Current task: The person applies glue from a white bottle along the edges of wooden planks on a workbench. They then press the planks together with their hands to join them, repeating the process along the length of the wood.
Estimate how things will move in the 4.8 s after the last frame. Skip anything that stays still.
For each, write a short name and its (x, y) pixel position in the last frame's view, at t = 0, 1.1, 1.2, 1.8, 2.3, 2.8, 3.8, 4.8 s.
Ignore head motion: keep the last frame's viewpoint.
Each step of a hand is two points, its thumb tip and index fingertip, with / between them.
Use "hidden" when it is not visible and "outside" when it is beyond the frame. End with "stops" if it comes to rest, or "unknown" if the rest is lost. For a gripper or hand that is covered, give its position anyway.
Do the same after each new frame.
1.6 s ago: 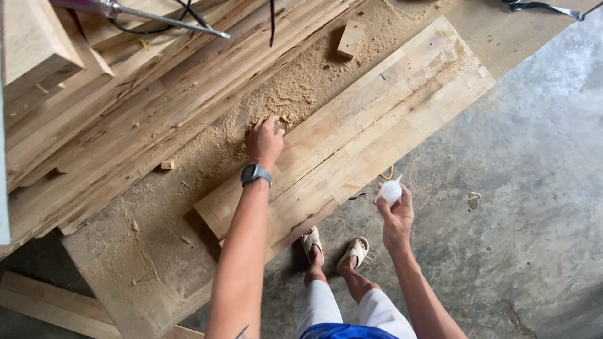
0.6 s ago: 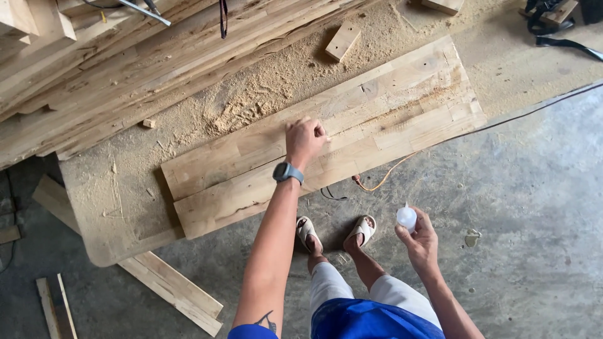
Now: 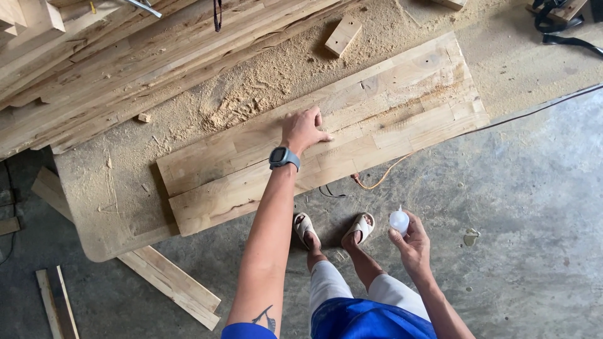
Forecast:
white glue bottle: (399, 221) (394, 220) (390, 217) (375, 158) (354, 164) (353, 159) (354, 159) (344, 164)
left hand: (334, 139)/(319, 126) (336, 142)/(330, 117) (331, 150)/(326, 125) (209, 173)/(169, 170) (212, 178)/(164, 166) (215, 179)/(168, 167) stops
right hand: (390, 232)/(399, 214) (386, 233)/(394, 210) (383, 227)/(393, 206) (366, 162)/(380, 158) (346, 165)/(355, 164) (347, 162)/(355, 163) (347, 160)/(357, 159) (336, 165)/(346, 164)

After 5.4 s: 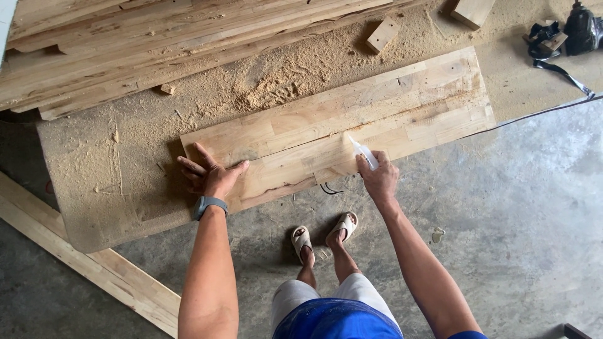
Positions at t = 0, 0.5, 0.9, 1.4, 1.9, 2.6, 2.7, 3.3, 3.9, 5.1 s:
white glue bottle: (367, 156) (362, 157) (367, 155) (380, 151) (388, 148) (404, 142) (407, 141) (400, 144) (425, 137) (406, 79)
left hand: (249, 160)/(194, 145) (249, 161)/(195, 144) (247, 162)/(194, 145) (248, 162)/(193, 145) (247, 162)/(193, 146) (246, 161)/(192, 146) (247, 161)/(192, 145) (247, 161)/(192, 145) (250, 162)/(194, 146) (282, 99)/(278, 99)
right hand: (361, 156)/(369, 156) (355, 158)/(363, 157) (359, 156)/(368, 157) (374, 151)/(381, 154) (385, 147)/(389, 151) (399, 140)/(401, 145) (401, 139)/(404, 144) (398, 144)/(401, 148) (425, 136)/(425, 140) (387, 84)/(411, 76)

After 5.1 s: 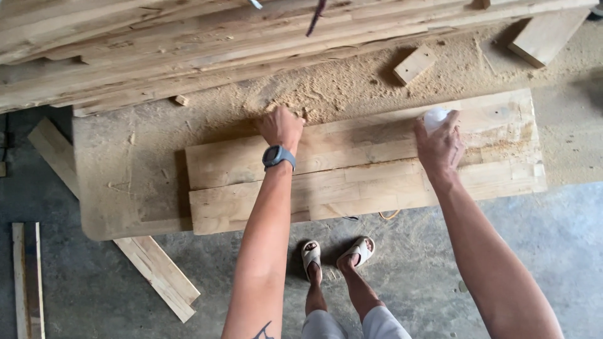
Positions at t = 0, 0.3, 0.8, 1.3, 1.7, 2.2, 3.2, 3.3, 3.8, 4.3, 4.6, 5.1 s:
left hand: (296, 121)/(293, 119) (298, 126)/(296, 122) (339, 169)/(331, 167) (342, 162)/(314, 121) (335, 156)/(315, 118) (338, 189)/(332, 159) (338, 192)/(340, 162) (338, 190)/(339, 159) (293, 120)/(289, 113) (319, 129)/(320, 135) (339, 171)/(330, 166) (348, 171)/(322, 125)

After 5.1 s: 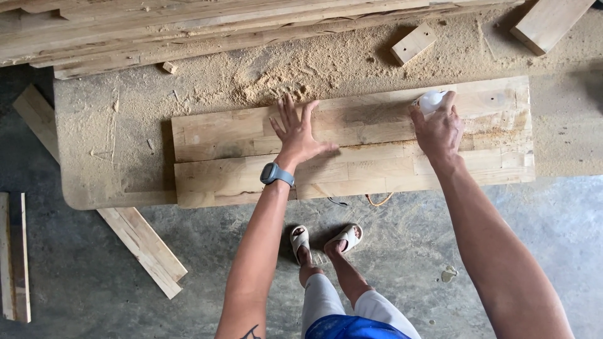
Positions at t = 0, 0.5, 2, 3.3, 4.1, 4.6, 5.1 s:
white glue bottle: (431, 103) (432, 102) (431, 101) (431, 101) (356, 184) (337, 183) (335, 183)
left hand: (339, 150)/(316, 101) (330, 148)/(317, 99) (329, 171)/(335, 146) (325, 161)/(320, 131) (196, 155)/(173, 131) (203, 153)/(178, 133) (202, 153)/(176, 133)
right hand: (410, 107)/(444, 95) (410, 106)/(444, 94) (414, 105)/(446, 94) (412, 104)/(442, 95) (347, 192)/(352, 189) (335, 182)/(333, 190) (335, 180)/(331, 190)

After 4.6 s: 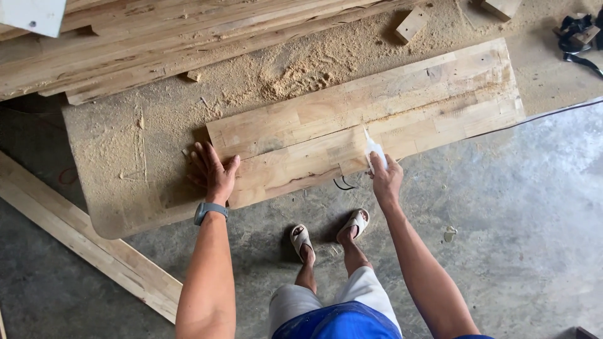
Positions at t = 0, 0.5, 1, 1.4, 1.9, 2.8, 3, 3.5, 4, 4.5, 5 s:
white glue bottle: (375, 153) (374, 154) (374, 152) (373, 153) (371, 154) (376, 152) (372, 153) (376, 117) (367, 47) (361, 47) (361, 47)
left hand: (238, 154)/(206, 141) (237, 154)/(205, 141) (238, 155)/(206, 141) (238, 154)/(205, 141) (238, 154)/(206, 140) (237, 155)/(206, 141) (236, 154)/(206, 140) (220, 160)/(214, 148) stops
right hand: (373, 153)/(371, 161) (374, 151)/(370, 161) (373, 150)/(370, 160) (372, 152)/(370, 161) (369, 153)/(367, 159) (376, 151)/(373, 160) (373, 153)/(370, 162) (357, 115)/(375, 114) (356, 54)/(372, 41) (346, 71)/(363, 58) (263, 111)/(261, 96)

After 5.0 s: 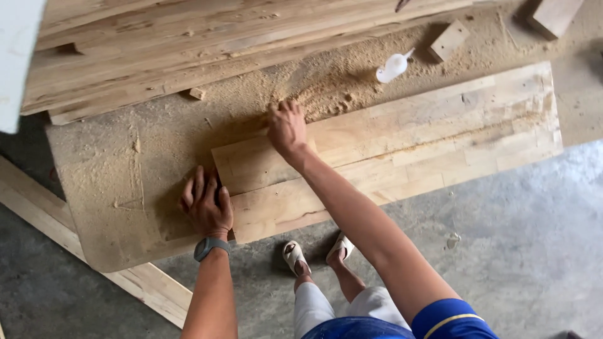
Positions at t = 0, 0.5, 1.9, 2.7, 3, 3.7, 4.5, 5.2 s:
right hand: (272, 125)/(271, 108) (358, 164)/(360, 160) (288, 189)/(305, 165) (326, 177)/(358, 165) (298, 186)/(318, 161) (345, 163)/(362, 137) (348, 164)/(368, 143) (286, 194)/(289, 168)

